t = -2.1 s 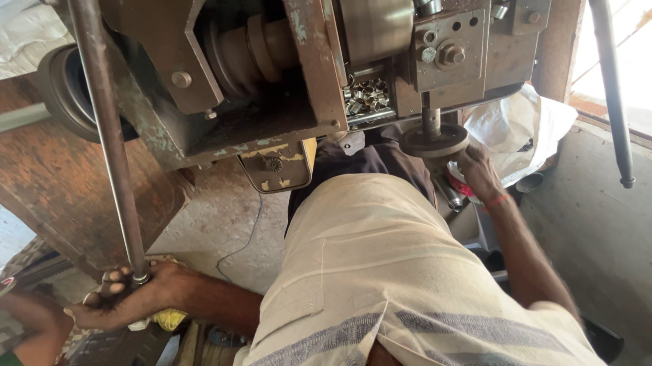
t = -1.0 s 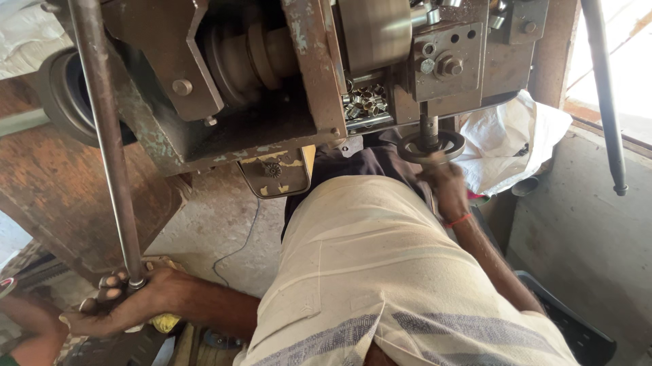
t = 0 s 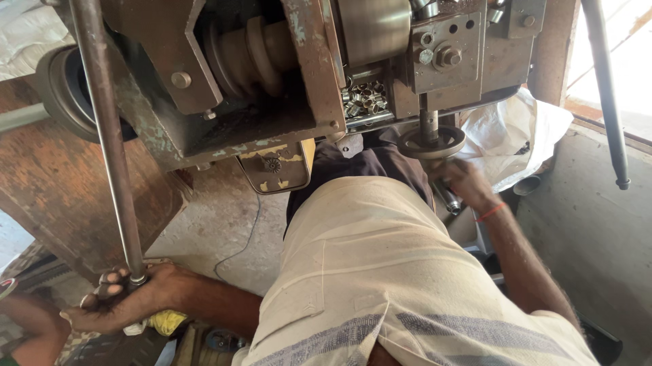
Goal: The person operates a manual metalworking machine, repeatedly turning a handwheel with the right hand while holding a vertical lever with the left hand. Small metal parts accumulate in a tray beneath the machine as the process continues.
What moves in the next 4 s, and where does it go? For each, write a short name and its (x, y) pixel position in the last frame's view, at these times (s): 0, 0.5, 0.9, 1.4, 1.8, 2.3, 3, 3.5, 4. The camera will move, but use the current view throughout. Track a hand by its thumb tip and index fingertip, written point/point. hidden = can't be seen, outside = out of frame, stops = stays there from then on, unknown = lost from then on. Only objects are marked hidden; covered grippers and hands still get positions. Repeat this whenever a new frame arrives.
right hand: (435, 169)/(421, 172) (407, 158)/(402, 154) (408, 151)/(406, 147) (480, 128)/(446, 135) (418, 149)/(415, 159) (407, 167)/(412, 173) (435, 151)/(432, 140) (478, 133)/(448, 137) (415, 156)/(407, 160)

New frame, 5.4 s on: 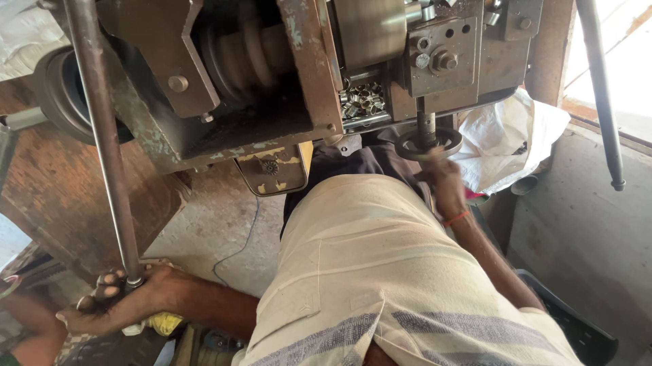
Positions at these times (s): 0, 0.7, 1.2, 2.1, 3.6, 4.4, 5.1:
left hand: (61, 319)/(94, 301) (63, 319)/(92, 295) (65, 318)/(95, 295) (59, 317)/(88, 299) (70, 317)/(96, 294) (62, 320)/(87, 301) (69, 320)/(78, 294)
right hand: (431, 147)/(415, 159) (427, 152)/(419, 164) (419, 175)/(411, 171) (418, 153)/(412, 166) (416, 155)/(418, 149) (429, 154)/(417, 166) (484, 124)/(450, 147)

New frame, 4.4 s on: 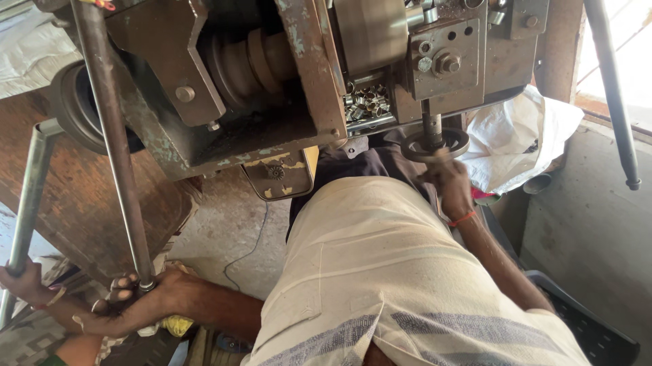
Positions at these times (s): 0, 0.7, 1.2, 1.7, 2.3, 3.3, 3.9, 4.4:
long steel lever with ball end: (116, 145) (115, 143) (114, 142) (167, 139) (244, 152) (162, 191) (152, 182) (157, 182)
round metal handwheel: (434, 144) (434, 143) (434, 143) (403, 172) stops
left hand: (77, 321)/(101, 303) (84, 320)/(93, 296) (75, 319)/(101, 299) (124, 272)/(125, 266) (201, 216)/(214, 212) (153, 261)/(168, 250) (191, 240)/(188, 240) (194, 240)/(191, 241)
right hand: (435, 154)/(423, 166) (490, 124)/(456, 147) (414, 147)/(411, 150) (441, 169)/(442, 150) (431, 183)/(428, 180) (444, 161)/(447, 161) (432, 41)/outside outside

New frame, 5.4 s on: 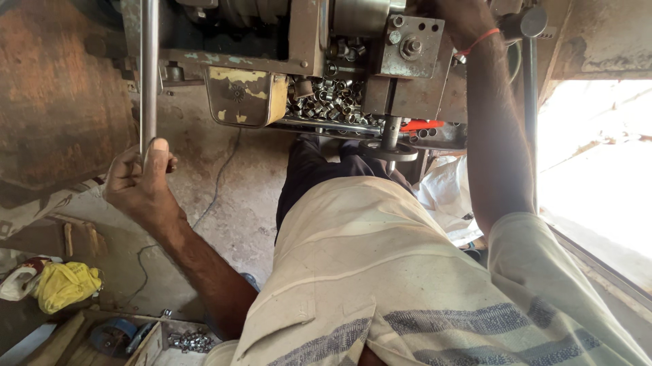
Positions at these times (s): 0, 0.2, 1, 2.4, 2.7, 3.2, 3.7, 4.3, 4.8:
long steel lever with ball end: (150, 71) (148, 73) (141, 72) (161, 45) (187, 58) (203, 63) (167, 72) (149, 61) (144, 24)
round metal handwheel: (388, 151) (388, 151) (388, 151) (380, 132) (373, 129) (384, 127) (387, 135) (403, 144) (420, 135)
left hand: (157, 146)/(151, 145) (158, 146)/(151, 150) (144, 151)/(140, 150) (176, 180)/(180, 164) (192, 173)/(181, 132) (168, 178)/(130, 151) (68, 217)/(53, 150) (37, 189)/(62, 137) (57, 190)/(63, 159)
right hand: (425, 3)/(421, 8) (417, 11)/outside (335, 115)/(331, 104) (327, 107)/(326, 124) (395, 83)/(367, 93) (401, 91)/(376, 110) (409, 96)/(387, 117) (437, 164)/(446, 160) (403, 138)/(405, 138)

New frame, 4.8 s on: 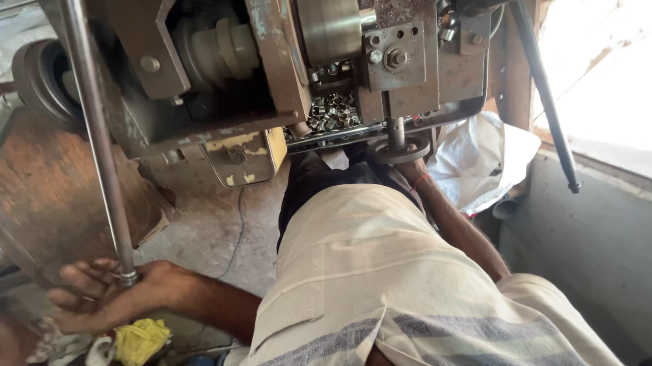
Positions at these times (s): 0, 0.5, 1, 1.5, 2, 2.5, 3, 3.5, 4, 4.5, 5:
long steel lever with ball end: (99, 134) (99, 149) (92, 142) (87, 132) (80, 131) (81, 130) (81, 125) (83, 124) (88, 122) (103, 119) (84, 128)
round metal handwheel: (398, 149) (412, 140) (411, 145) (403, 170) (401, 163) (402, 166) (401, 169) stops
left hand: (58, 321)/(57, 285) (76, 333)/(63, 306) (44, 329)/(35, 301) (5, 303)/(6, 287) outside/(5, 290) (1, 297)/(22, 285) (1, 295)/(10, 282) (0, 297)/(7, 288) (3, 292)/(12, 282) (44, 291)/(50, 273) outside/(5, 291)
right hand: (383, 155)/(385, 153) (375, 138)/(372, 143) (366, 154)/(371, 170) (418, 171)/(412, 167) (427, 168)/(405, 181) (446, 164)/(418, 186) (449, 159)/(425, 179) (450, 156)/(423, 171) (416, 175)/(409, 172) (400, 182)/(405, 181) (411, 176)/(405, 174)

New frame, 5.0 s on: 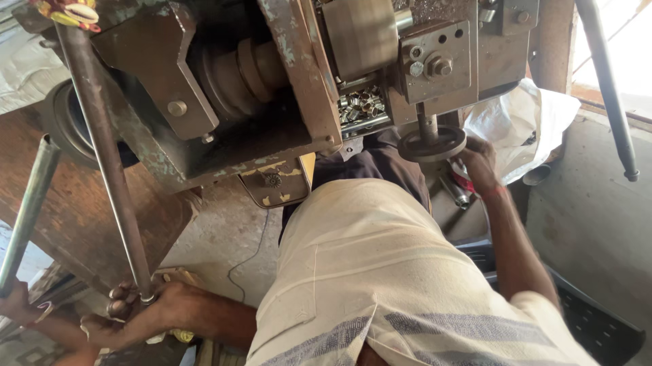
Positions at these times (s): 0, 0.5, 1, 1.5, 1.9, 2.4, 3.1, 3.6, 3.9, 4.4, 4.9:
left hand: (84, 329)/(90, 316) (83, 330)/(87, 317) (85, 331)/(87, 316) (86, 329)/(95, 314) (106, 330)/(113, 310) (87, 329)/(89, 314) (82, 331)/(84, 315) (85, 327)/(98, 313) (85, 327)/(98, 310) (102, 328)/(111, 307) (84, 329)/(95, 315)
right hand: (445, 151)/(438, 147) (481, 137)/(448, 152) (490, 131)/(458, 155) (441, 150)/(434, 149) (425, 158)/(428, 148) (438, 150)/(434, 146) (481, 129)/(449, 144) (397, 162)/(394, 156) (424, 168)/(415, 168) (403, 155)/(405, 156) (433, 149)/(429, 147)

